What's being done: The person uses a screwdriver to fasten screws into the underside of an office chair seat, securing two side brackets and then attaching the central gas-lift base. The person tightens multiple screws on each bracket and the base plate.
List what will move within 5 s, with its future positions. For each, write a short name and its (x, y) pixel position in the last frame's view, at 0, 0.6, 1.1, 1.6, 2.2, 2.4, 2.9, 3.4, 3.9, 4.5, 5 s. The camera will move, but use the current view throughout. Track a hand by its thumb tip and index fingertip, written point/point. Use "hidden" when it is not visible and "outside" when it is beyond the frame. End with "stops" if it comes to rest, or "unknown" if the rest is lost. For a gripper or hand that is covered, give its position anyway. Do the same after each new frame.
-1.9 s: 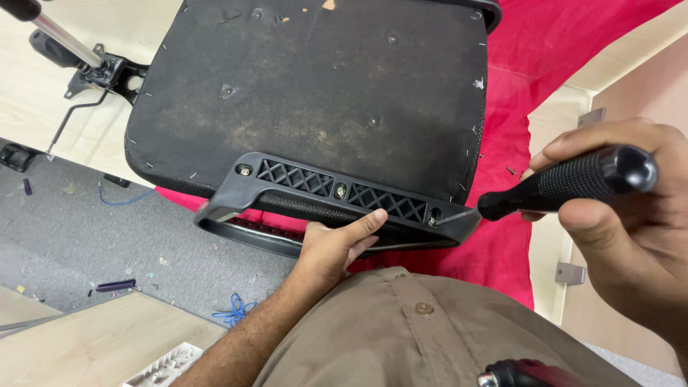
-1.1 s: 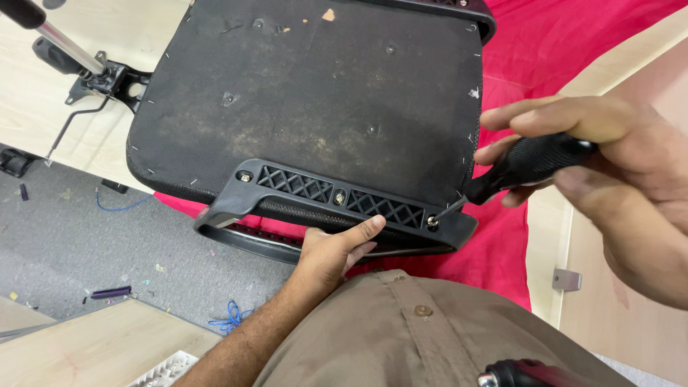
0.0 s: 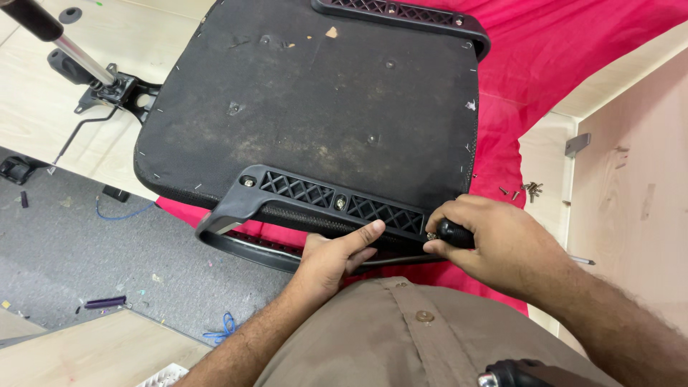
black-handled screwdriver: (462, 235) (466, 224) (466, 221) (536, 171) (564, 156) (552, 158) (535, 164) (508, 179) (526, 183) (466, 196) (490, 213)
right hand: (422, 252)/(430, 228) (427, 237)/(441, 225) (422, 237)/(447, 232) (540, 152)/(529, 135) (586, 157)/(591, 117) (566, 155)/(577, 114) (543, 170)/(581, 100) (519, 190)/(521, 134) (537, 193)/(541, 137) (507, 182)/(519, 153) (453, 258)/(462, 198)

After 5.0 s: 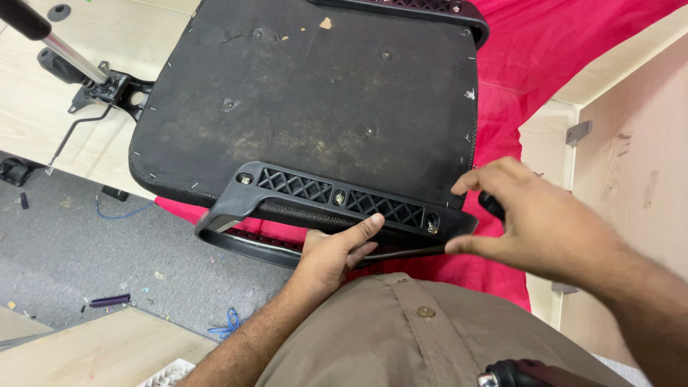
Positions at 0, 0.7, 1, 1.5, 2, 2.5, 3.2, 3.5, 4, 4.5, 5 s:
black-handled screwdriver: (492, 205) (494, 215) (494, 223) (485, 227) (544, 169) (467, 223) (469, 219) (521, 178) (582, 126) (545, 135) (550, 134)
small metal screw: (431, 226) (431, 226) (431, 226) (431, 226) (431, 226) (433, 223) (434, 212) stops
left hand: (373, 218)/(367, 239) (373, 214)/(358, 204) (382, 213)/(378, 203) (378, 221)/(378, 227) (375, 214)/(377, 212) (372, 212)/(368, 201) (373, 211)/(368, 207) (373, 210)/(371, 207) (373, 210)/(371, 205) (373, 210)/(364, 201) (373, 210)/(362, 200)
right hand: (455, 251)/(464, 190) (441, 249)/(471, 181) (443, 250)/(468, 187) (437, 257)/(451, 205) (556, 156)/(552, 117) (430, 241)/(437, 214) (428, 226)/(434, 205) (494, 186)/(496, 148) (602, 114)/(626, 40) (539, 148)/(571, 85) (544, 143)/(577, 75)

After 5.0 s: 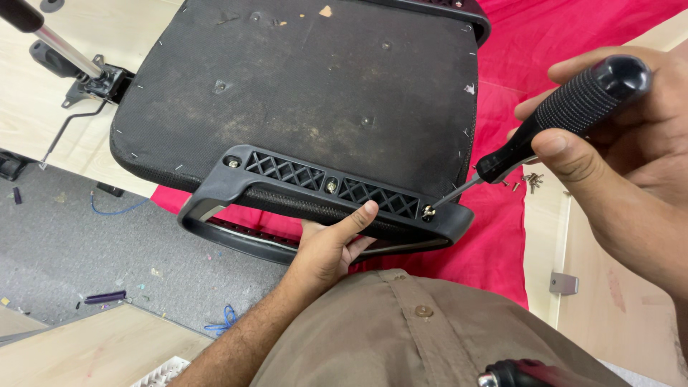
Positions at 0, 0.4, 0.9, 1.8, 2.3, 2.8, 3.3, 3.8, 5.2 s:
black-handled screwdriver: (540, 129) (539, 129) (546, 128) (523, 142) (503, 133) (491, 131) (508, 126) (501, 134) (503, 123)
right hand: (533, 137)/(566, 70) (545, 144)/(571, 58) (563, 136)/(580, 50) (540, 134)/(544, 79) (557, 114)/(519, 78) (527, 131)/(498, 71) (506, 143)/(554, 54) (521, 153)/(515, 89) (580, 34)/(523, 97)

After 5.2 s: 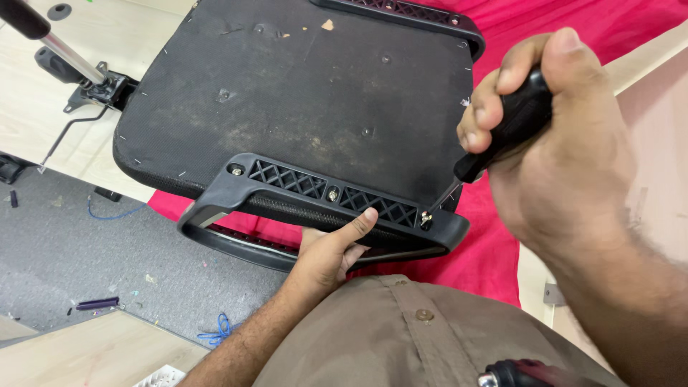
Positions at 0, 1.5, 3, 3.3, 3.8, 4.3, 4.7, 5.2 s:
black-handled screwdriver: (498, 137) (516, 152) (504, 157) (522, 142) (518, 146) (509, 158) (508, 158) (496, 155)
left hand: (367, 214)/(360, 218) (363, 215)/(346, 209) (362, 213)/(345, 213) (364, 213)/(348, 211) (364, 216)/(350, 209) (363, 215)/(345, 205) (362, 215)/(343, 209) (362, 216)/(342, 217)
right hand: (570, 54)/(517, 111) (538, 116)/(555, 96) (525, 111)/(544, 96) (612, 61)/(529, 115) (548, 82)/(525, 93) (535, 99)/(546, 90) (560, 108)/(541, 123) (563, 104)/(505, 125)

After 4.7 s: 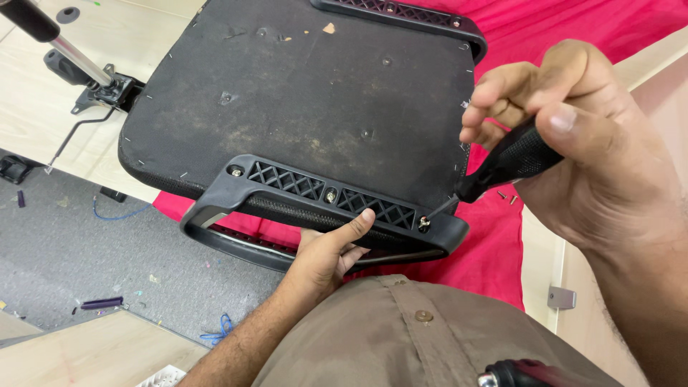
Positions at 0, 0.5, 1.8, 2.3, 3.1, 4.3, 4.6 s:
right hand: (560, 112)/(541, 127) (562, 109)/(506, 129) (540, 113)/(541, 108) (549, 114)/(524, 118) (530, 118)/(538, 106) (542, 97)/(539, 109) (584, 78)/(513, 128)

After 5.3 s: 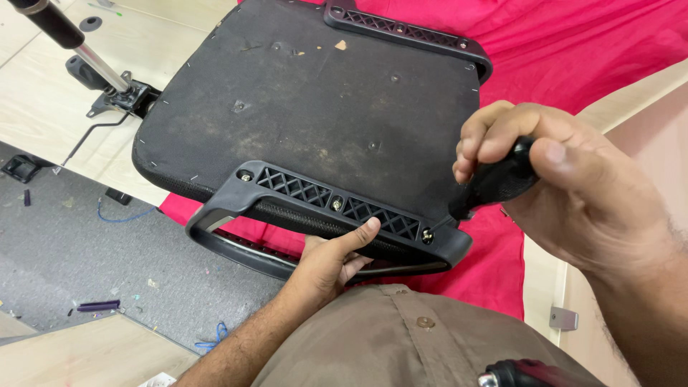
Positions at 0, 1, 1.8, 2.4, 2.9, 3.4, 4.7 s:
black-handled screwdriver: (492, 183) (515, 176) (484, 169) (495, 171) (500, 179) (520, 177) (486, 46)
black office chair seat with armrests: (315, 118) (315, 119) (313, 119) (315, 120) (316, 120) (314, 119) (326, 147)
small metal screw: (427, 233) (427, 234) (426, 234) (430, 235) (428, 235) (429, 234) (409, 261)
left hand: (369, 223)/(356, 226) (369, 226)/(360, 227) (367, 225)/(347, 218) (371, 224)/(367, 231) (372, 226)/(364, 237) (370, 224)/(358, 222) (347, 216)/(335, 230)
right hand: (541, 144)/(496, 159) (576, 110)/(519, 156) (541, 104)/(482, 138) (560, 114)/(494, 142) (557, 159)/(521, 137) (529, 117)/(528, 144) (414, 67)/(431, 56)

